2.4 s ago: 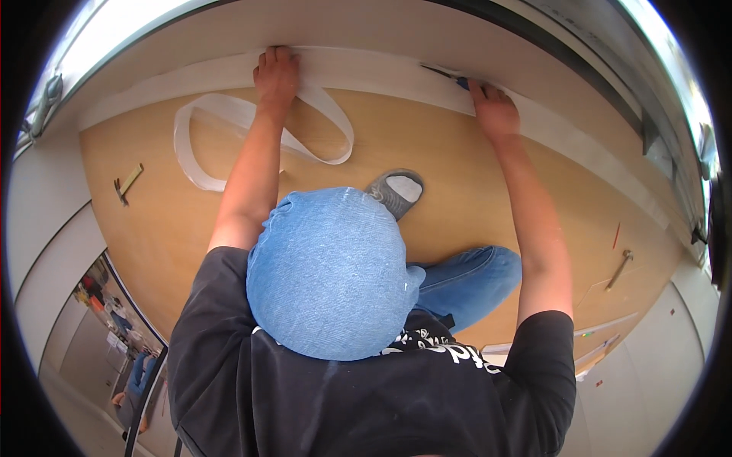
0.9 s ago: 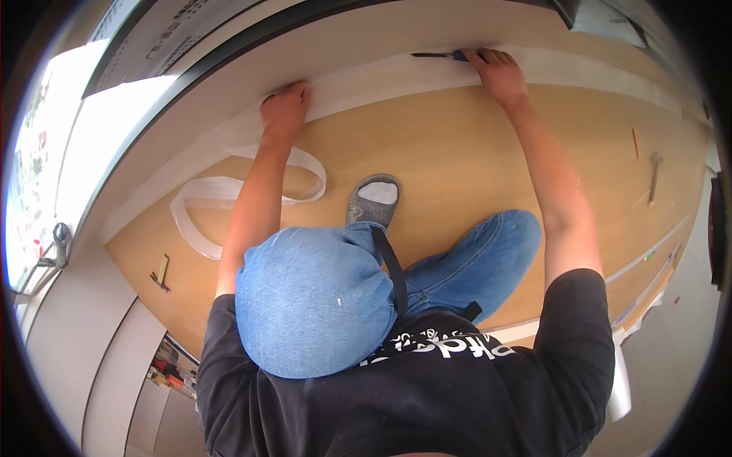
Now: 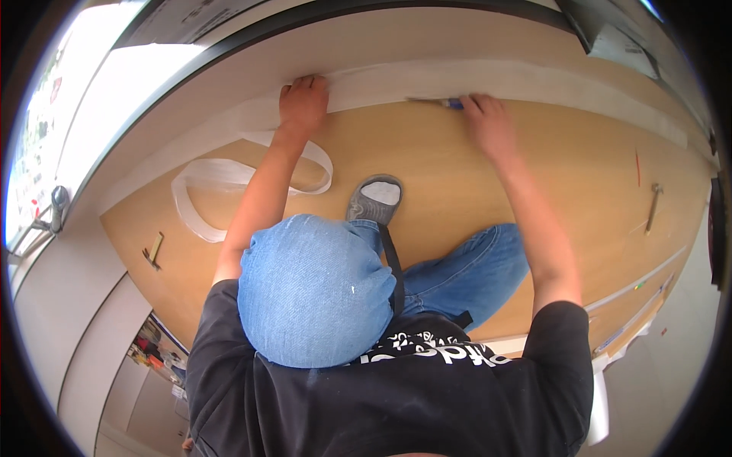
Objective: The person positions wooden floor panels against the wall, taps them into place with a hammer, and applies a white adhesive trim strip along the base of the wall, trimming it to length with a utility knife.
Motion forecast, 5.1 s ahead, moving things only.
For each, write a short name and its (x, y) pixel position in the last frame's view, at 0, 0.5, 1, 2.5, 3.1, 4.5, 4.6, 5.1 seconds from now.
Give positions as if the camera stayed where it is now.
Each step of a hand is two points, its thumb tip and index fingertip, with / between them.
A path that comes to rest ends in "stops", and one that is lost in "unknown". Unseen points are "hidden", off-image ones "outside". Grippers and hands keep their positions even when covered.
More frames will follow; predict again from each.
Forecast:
blue utility knife: (452, 104) (465, 144) stops
long white foam strip: (212, 171) (218, 170) (217, 170) (551, 187) (526, 174) (564, 191) (582, 193) (552, 205)
left hand: (329, 89)/(322, 80) (352, 112)/(346, 103) (293, 128)/(292, 120) (463, 118)/(468, 95) (490, 128)/(505, 102) (575, 132)/(587, 112) (580, 128)/(591, 109) (575, 120)/(585, 109)
right hand: (474, 113)/(465, 97) (382, 114)/(377, 90) (410, 76)/(411, 67) (462, 82)/(470, 72) (551, 89)/(552, 88) (621, 103)/(620, 102) (638, 113)/(637, 112) (598, 104)/(604, 98)

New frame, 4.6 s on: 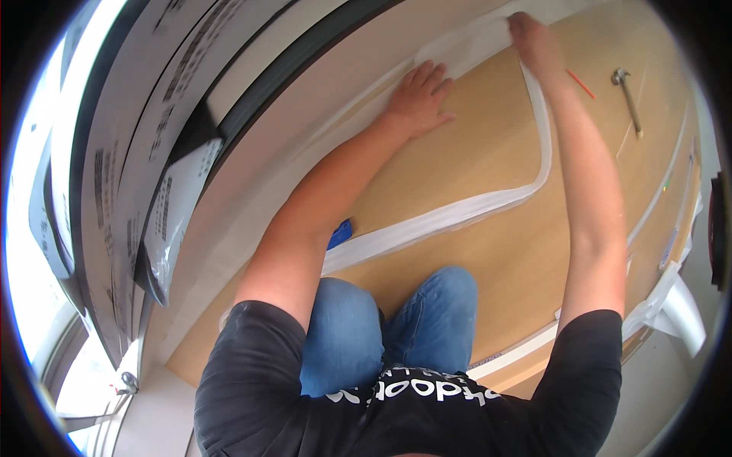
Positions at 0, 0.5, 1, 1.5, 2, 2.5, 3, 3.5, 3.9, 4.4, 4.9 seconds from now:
long white foam strip: (486, 203) (501, 202) (518, 200) (533, 164) (540, 136) (542, 138) (538, 120) (536, 114) (663, 197) (492, 225) (380, 304)
left hand: (453, 115)/(452, 80) (441, 111)/(446, 85) (428, 113)/(442, 91) (414, 119)/(430, 93) (498, 75)/(503, 53) (496, 54)/(503, 35) (500, 51)/(504, 30) (470, 235)/(448, 195) (651, 263)/(673, 227) (394, 328)/(364, 317) (450, 308)/(437, 305)
right hand: (512, 25)/(513, 24) (451, 68)/(455, 52) (623, 96)/(622, 102) (588, 115)/(588, 119) (580, 118)/(582, 122) (576, 117)/(580, 122) (576, 108)/(577, 111) (635, 136)/(632, 137) (665, 230)/(659, 230) unknown

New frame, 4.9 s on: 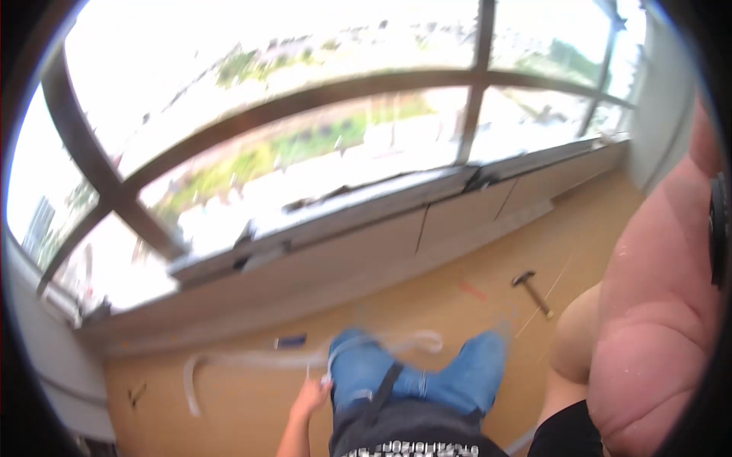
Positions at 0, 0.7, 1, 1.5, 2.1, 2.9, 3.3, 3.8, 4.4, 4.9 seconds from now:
long white foam strip: (297, 360) (310, 349) (352, 352) (345, 320) (456, 324) (606, 410) (596, 411) stops
claw hammer with brown wooden handle: (534, 295) (534, 295) (534, 295) (534, 295) (534, 295) (534, 295) (534, 295) (532, 286) (544, 302) (570, 346)
red pencil: (472, 290) (472, 290) (472, 290) (472, 290) (472, 290) (472, 290) (472, 290) (474, 287) (444, 303) (496, 324)
left hand: (335, 382)/(330, 385) (305, 357)/(294, 348) (336, 368)/(325, 353) (320, 332)/(321, 333) (449, 322)/(448, 318) (436, 335)/(438, 309) (492, 247)/(495, 232) (461, 288)/(462, 283) (439, 305)/(438, 304) (495, 325)/(492, 328)
right hand: (639, 269)/(671, 167) (405, 342)/(419, 264) (446, 358)/(453, 339) (419, 352)/(427, 336) (461, 350)/(487, 323) (578, 418)/(594, 415) (546, 377)/(545, 377) (542, 317)/(549, 307) (544, 315)/(547, 313) (562, 347)/(573, 346)

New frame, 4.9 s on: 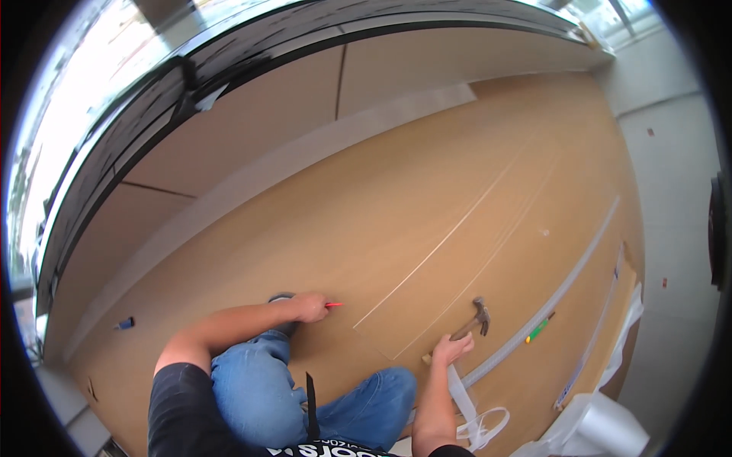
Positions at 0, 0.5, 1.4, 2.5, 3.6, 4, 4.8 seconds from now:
red pencil: (332, 305) (361, 308) (303, 262) (225, 289) (190, 323) (193, 304) (205, 289)
wooden floor panel: (475, 246) (448, 261) (516, 350) (357, 370) (319, 202) (323, 188) (323, 166)
left hand: (326, 311)/(327, 309) (358, 318)/(365, 314) (316, 270)/(320, 270) (226, 259)/(230, 273) (185, 304)/(189, 308) (189, 282)/(194, 286) (210, 265)/(213, 271)
right hand: (448, 334)/(467, 335) (435, 304)/(431, 313) (513, 407)/(500, 407) (514, 428)/(525, 431) (397, 179)/(417, 172) (386, 182)/(395, 176) (354, 209)/(357, 210)

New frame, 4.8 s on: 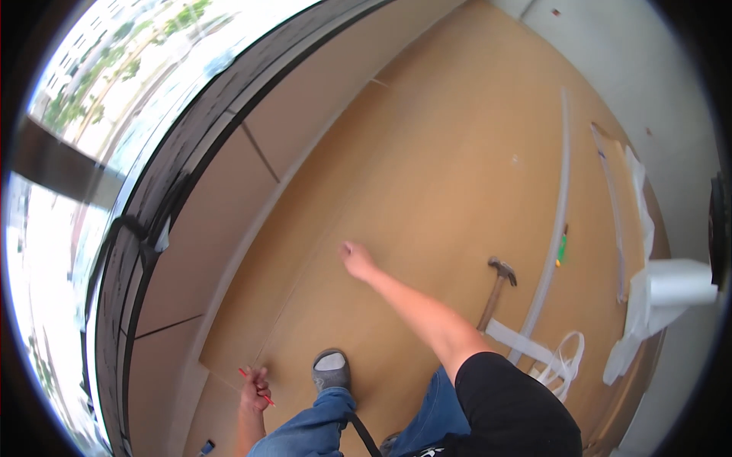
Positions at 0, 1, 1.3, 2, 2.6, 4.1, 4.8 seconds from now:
red pencil: (256, 386) (487, 368) (504, 347) hidden hidden hidden hidden
wooden floor panel: (520, 411) (520, 411) (513, 432) (524, 448) outside hidden outside
left hand: (248, 364)/(253, 367) (398, 265)/(396, 240) (455, 314)/(454, 305) (448, 349)/(449, 334) (446, 435)/(457, 419) unknown
right hand: (339, 249)/(342, 249) (465, 440)/(470, 443) (475, 430)/(481, 436) (478, 447)/(472, 450) outside unknown

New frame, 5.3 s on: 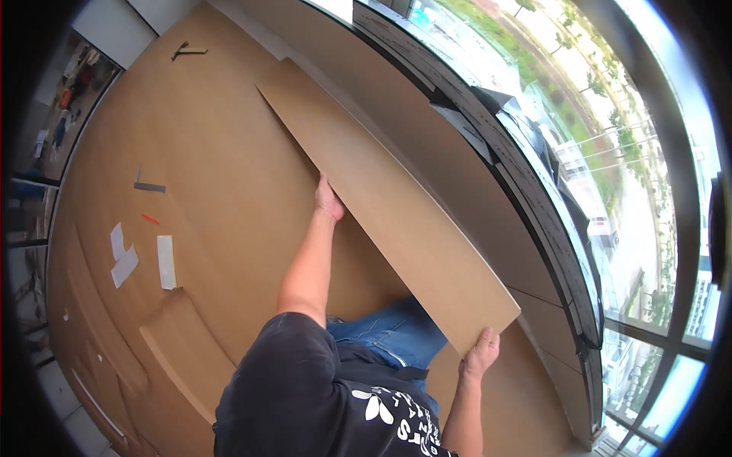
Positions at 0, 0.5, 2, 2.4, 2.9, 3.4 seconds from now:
wooden floor panel: (383, 206) (393, 191) (410, 214) (402, 197) (415, 207) hidden
left hand: (329, 174)/(342, 170) (345, 192)/(338, 186) (418, 271)/(432, 247) (410, 265)/(424, 237) (393, 243)/(403, 240) (461, 283)/(459, 278)
right hand: (487, 328)/(483, 321) (473, 296)/(468, 294) (462, 327)/(458, 326) (450, 313)/(446, 315) (425, 389)/(423, 387) (281, 391)/(281, 388)

